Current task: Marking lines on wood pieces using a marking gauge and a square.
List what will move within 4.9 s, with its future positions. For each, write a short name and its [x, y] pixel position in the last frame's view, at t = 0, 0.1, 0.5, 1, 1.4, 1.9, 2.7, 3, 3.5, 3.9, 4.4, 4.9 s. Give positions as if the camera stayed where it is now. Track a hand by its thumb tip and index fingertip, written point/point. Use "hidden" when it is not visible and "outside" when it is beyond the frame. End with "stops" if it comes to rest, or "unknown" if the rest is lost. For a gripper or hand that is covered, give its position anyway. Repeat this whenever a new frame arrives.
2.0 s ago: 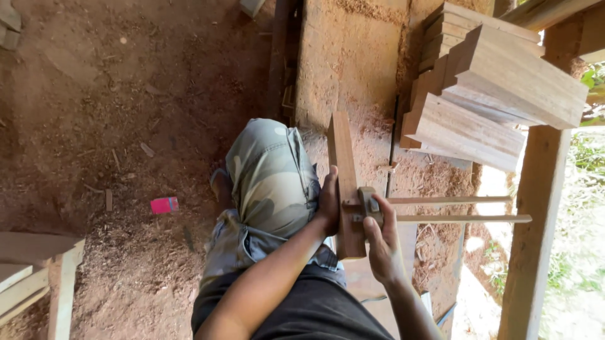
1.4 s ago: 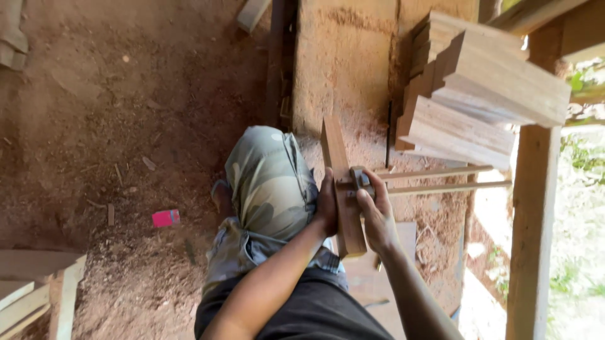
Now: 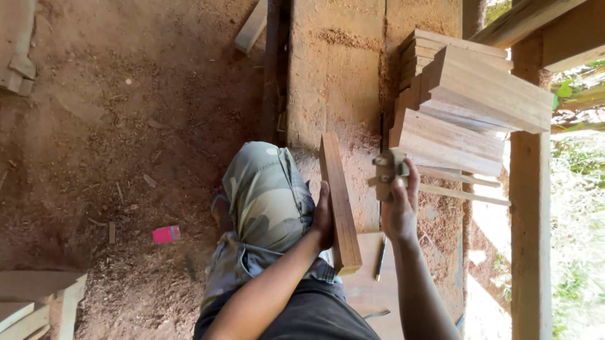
long brown wood block: [340, 203] [342, 204] [343, 208] [343, 212] [344, 219] stops
wooden twin-rod marking gauge: [401, 176] [388, 183] [371, 193] [367, 185] [364, 187] [365, 180] [361, 173] [360, 186] [386, 177] [378, 200] [366, 180] [368, 197]
left hand: [323, 181]/[341, 190] [328, 181]/[342, 193] [339, 179]/[345, 200] [328, 175]/[348, 193] [328, 182]/[348, 203] [325, 180]/[348, 191] [324, 185]/[344, 194] [322, 184]/[343, 194] [331, 185]/[346, 205] stops
right hand: [395, 181]/[403, 159] [384, 186]/[392, 165] [363, 200]/[369, 180] [359, 195]/[362, 176] [354, 194]/[358, 176] [352, 188]/[357, 171] [349, 185]/[354, 168] [348, 193]/[353, 176] [380, 181]/[386, 162] [374, 209]/[379, 188] [352, 190]/[357, 171] [352, 202]/[360, 181]

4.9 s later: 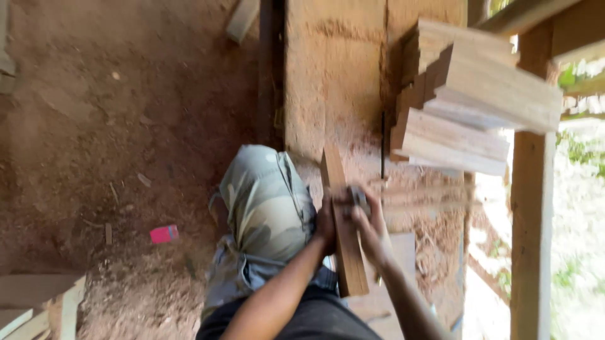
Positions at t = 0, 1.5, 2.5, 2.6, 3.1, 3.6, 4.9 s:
long brown wood block: [344, 221] [342, 216] [357, 232] [354, 235] [355, 244] [353, 246] [355, 232]
wooden twin-rod marking gauge: [368, 200] [377, 212] [383, 187] [385, 192] [386, 199] [384, 202] [377, 191]
left hand: [328, 187]/[346, 204] [331, 181]/[342, 201] [367, 211]/[350, 207] [370, 218]/[351, 211] [366, 230]/[353, 228] [375, 237]/[351, 223] [380, 245]/[342, 184]
right hand: [352, 206]/[359, 184] [366, 218]/[374, 195] [374, 193]/[378, 174] [377, 198]/[381, 178] [377, 206]/[382, 187] [376, 209]/[380, 190] [363, 198]/[368, 180]

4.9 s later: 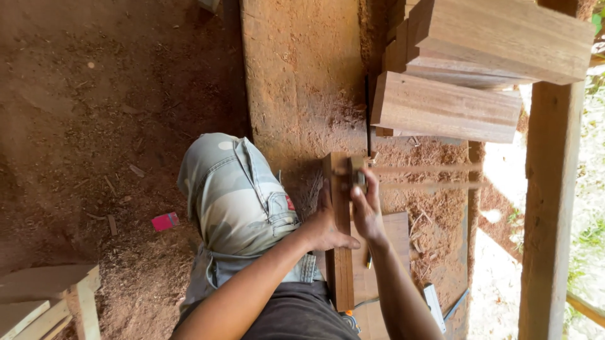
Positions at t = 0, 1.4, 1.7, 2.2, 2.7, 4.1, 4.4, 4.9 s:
long brown wood block: [339, 229] [341, 232] [342, 231] [341, 229] [340, 229] [344, 217] [345, 219] [340, 224]
wooden twin-rod marking gauge: [369, 178] [369, 182] [369, 177] [392, 171] [376, 199] [376, 163] [377, 163] [372, 193]
left hand: [365, 245]/[326, 174] [370, 240]/[332, 178] [370, 239]/[328, 178] [361, 246]/[332, 187] [367, 246]/[333, 183] stops
right hand: [353, 187]/[359, 165] [349, 180]/[355, 160] [354, 176]/[361, 157] [374, 172]/[382, 153] [358, 204]/[368, 182] [359, 180]/[366, 163] [358, 180]/[366, 161] [354, 189]/[362, 168]

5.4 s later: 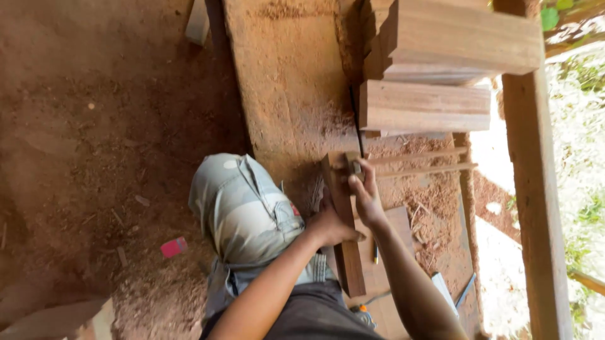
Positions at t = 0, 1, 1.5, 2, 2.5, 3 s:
long brown wood block: [344, 222] [340, 216] [338, 220] [338, 219] [323, 217] [324, 207]
wooden twin-rod marking gauge: [364, 170] [355, 162] [414, 232] [392, 271] [373, 276] [373, 276]
left hand: [367, 240]/[333, 201] [364, 236]/[335, 199] [351, 215]/[340, 204] [347, 211]/[342, 208] [320, 188]/[315, 188] [273, 167]/[302, 174]
right hand: [351, 185]/[357, 168] [343, 175]/[348, 159] [388, 239]/[387, 232] [373, 287]/[387, 272] [317, 226]/[326, 198] [305, 222]/[332, 184]

